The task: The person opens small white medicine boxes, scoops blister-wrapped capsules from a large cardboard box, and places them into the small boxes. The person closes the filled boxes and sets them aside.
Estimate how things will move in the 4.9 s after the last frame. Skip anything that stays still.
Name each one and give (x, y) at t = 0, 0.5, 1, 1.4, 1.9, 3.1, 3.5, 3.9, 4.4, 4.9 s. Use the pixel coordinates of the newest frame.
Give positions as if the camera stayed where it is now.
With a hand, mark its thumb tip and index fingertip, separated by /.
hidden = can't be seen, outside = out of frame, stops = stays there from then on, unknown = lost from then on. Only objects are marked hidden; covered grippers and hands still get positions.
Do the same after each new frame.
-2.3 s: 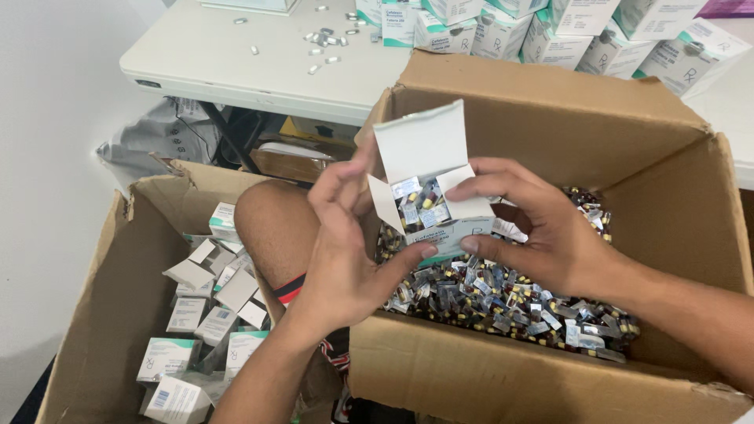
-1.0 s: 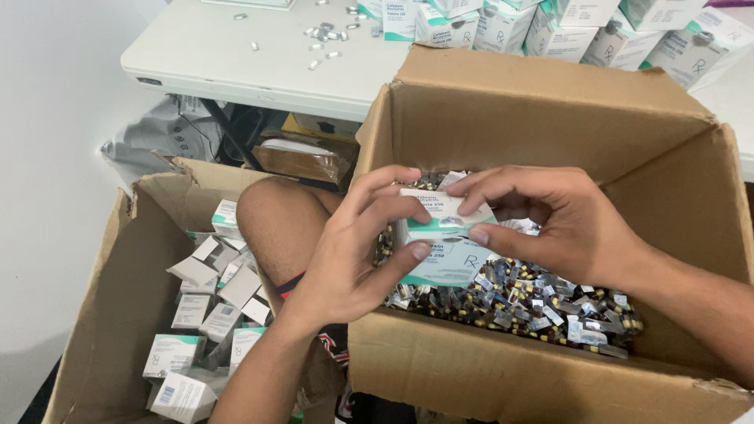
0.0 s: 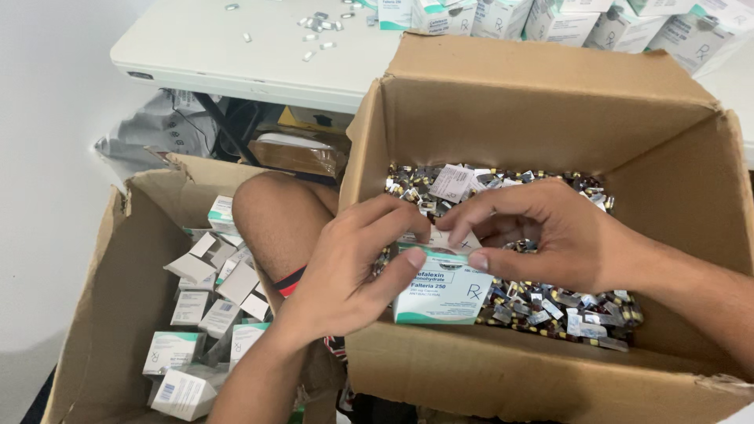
white and teal medicine box: (441, 280) (420, 284) (436, 265) (440, 252) (438, 250) (455, 235) hidden hidden hidden hidden
left hand: (417, 256)/(420, 237) (407, 271)/(423, 257) (411, 271)/(427, 256) (412, 273)/(425, 259) (415, 276)/(427, 259) (413, 269)/(418, 250) (414, 270)/(414, 254) (410, 261)/(408, 235) (220, 248)/(211, 238) (259, 318)/(258, 278)
right hand: (476, 263)/(458, 246) (455, 318)/(434, 276) (444, 300)/(448, 253) (450, 272)/(450, 236) (446, 267)/(445, 241) (501, 248)/(481, 217) (653, 68)/(657, 14) unknown

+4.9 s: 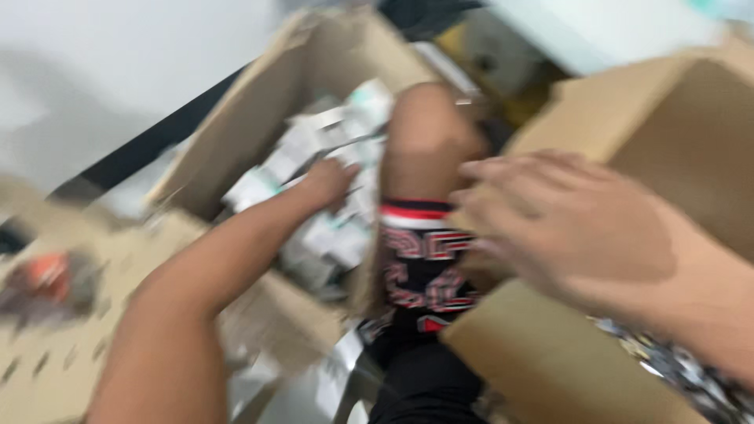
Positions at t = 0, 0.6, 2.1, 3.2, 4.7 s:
white and teal medicine box: hidden (473, 68) (725, 268) (736, 240) outside
left hand: (335, 209)/(350, 172) (429, 96)/outside (692, 274)/(679, 237) (738, 246)/(699, 228) (708, 293)/outside
right hand: (479, 254)/(468, 208) (676, 284)/(699, 198) outside outside outside

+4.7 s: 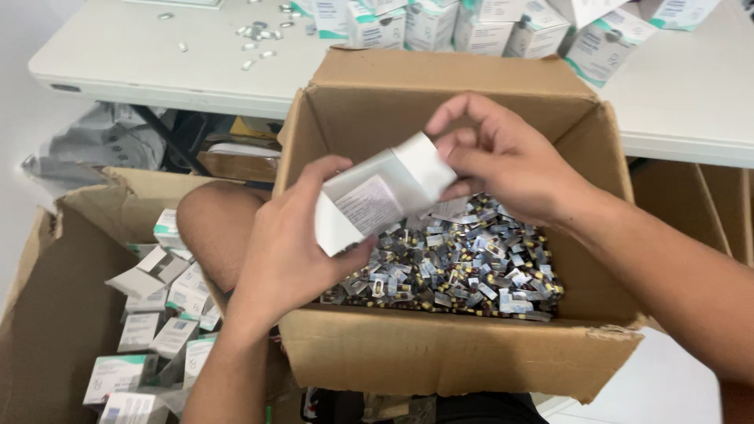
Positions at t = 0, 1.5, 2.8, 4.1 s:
white and teal medicine box: (383, 194) (384, 225) (396, 235) (403, 260)
handful of blister-wrapped capsules: hidden (474, 102) (398, 158) (397, 259)
left hand: (375, 249)/(352, 166) (373, 270)/(349, 203) (380, 277)/(366, 204) (359, 286)/(375, 220)
right hand: (443, 146)/(433, 134) (465, 156)/(437, 126) (377, 209)/(358, 165) (370, 220)/(353, 203)

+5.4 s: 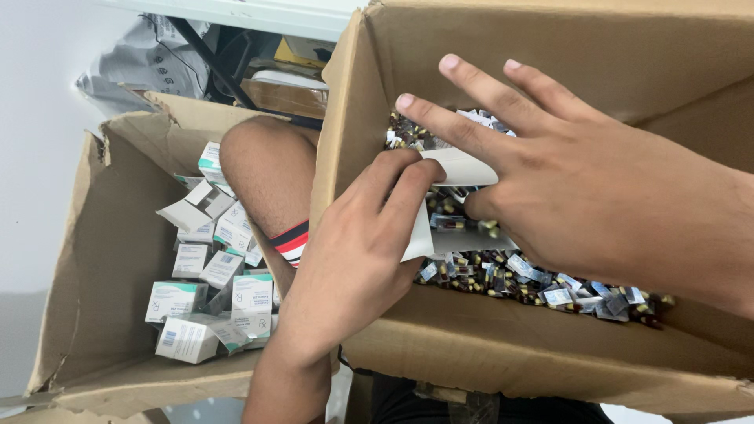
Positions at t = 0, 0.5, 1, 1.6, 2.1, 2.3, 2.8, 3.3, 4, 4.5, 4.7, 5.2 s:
white and teal medicine box: (457, 210) (436, 210) (455, 88) (494, 94) (456, 149) (455, 157) (441, 122) (435, 149) (428, 188) (445, 220) (453, 189) (460, 165)
handful of blister-wrapped capsules: (457, 212) (438, 217) hidden hidden hidden hidden hidden hidden hidden hidden hidden hidden
left hand: (411, 253)/(436, 170) (400, 248)/(425, 170) (451, 167)/(497, 142) (446, 159)/(504, 140) (408, 179)/(437, 123) (406, 199)/(422, 112) (431, 174)/(389, 97) (395, 205)/(391, 115) (393, 227)/(388, 167) (380, 223)/(431, 172) (396, 227)/(427, 151) (426, 212)/(420, 133)
right hand: (524, 222)/(517, 208) (464, 217)/(455, 177) (520, 130)/(522, 115) (500, 196)/(503, 185) (537, 143)/(534, 125) (518, 270)/(517, 260) (464, 232)/(459, 228) (469, 274)/(480, 259) (498, 157)/(514, 176) (537, 272)/(527, 225) (540, 285)/(530, 247) (581, 218)/(552, 205)

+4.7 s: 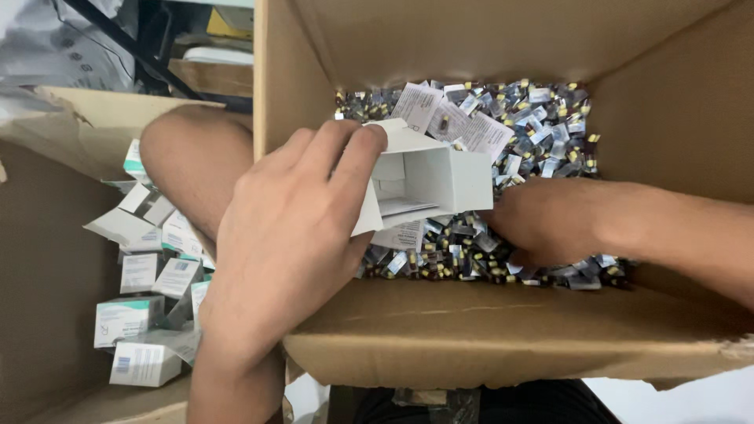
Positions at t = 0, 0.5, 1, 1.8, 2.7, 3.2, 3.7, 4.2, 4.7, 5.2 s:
white and teal medicine box: (412, 179) (418, 152) (447, 191) (443, 206) (390, 126) (392, 131) (415, 169) (449, 227) (446, 219) (444, 205)
small handful of blister-wrapped capsules: hidden (548, 169) (452, 194) (423, 211) (374, 140) (381, 147) (414, 190) hidden hidden hidden
handful of blister-wrapped capsules: hidden hidden hidden hidden hidden (466, 251) (562, 96) (497, 174) (499, 168) (515, 176)
left hand: (355, 227)/(377, 139) (386, 209)/(365, 118) (414, 252)/(390, 158) (372, 249)/(392, 171) (343, 186)/(321, 101) (354, 199)/(326, 107) (386, 223)/(366, 134) (392, 263)/(399, 170) (386, 262)/(397, 175) (374, 221)/(413, 164)
right hand: (518, 267)/(504, 227) (555, 195)/(524, 184) (543, 134)/(497, 152) (503, 166)/(468, 173) (487, 173)/(498, 146) (469, 271)/(437, 251) (521, 147)/(507, 123) (461, 222)/(408, 169) (477, 238)/(433, 142) (508, 225)/(461, 156)

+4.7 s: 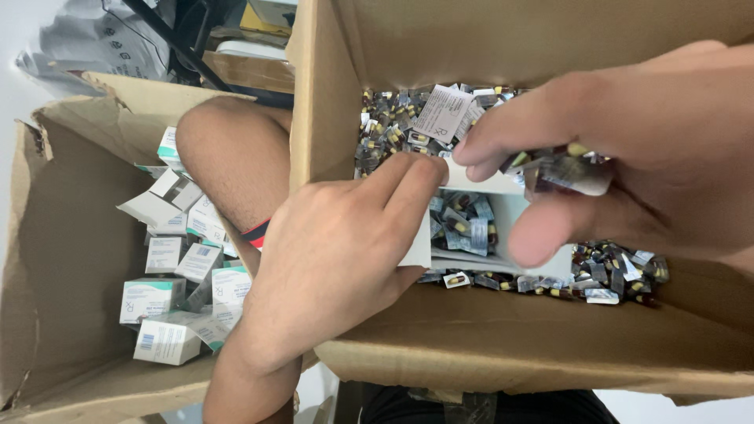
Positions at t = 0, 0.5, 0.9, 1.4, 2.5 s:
white and teal medicine box: (477, 224) (478, 209) (465, 210) (468, 220) (442, 147)
handful of blister-wrapped capsules: (544, 174) (563, 183) (514, 224) (465, 226) (436, 153)
left hand: (410, 265)/(429, 176) (402, 223)/(450, 165) (408, 259)/(441, 169) (401, 257)/(431, 178) (413, 213)/(384, 116)
right hand: (515, 247)/(474, 144) (553, 234)/(503, 159) (496, 277)/(467, 189) (562, 243)/(497, 185) (561, 242)/(518, 226)

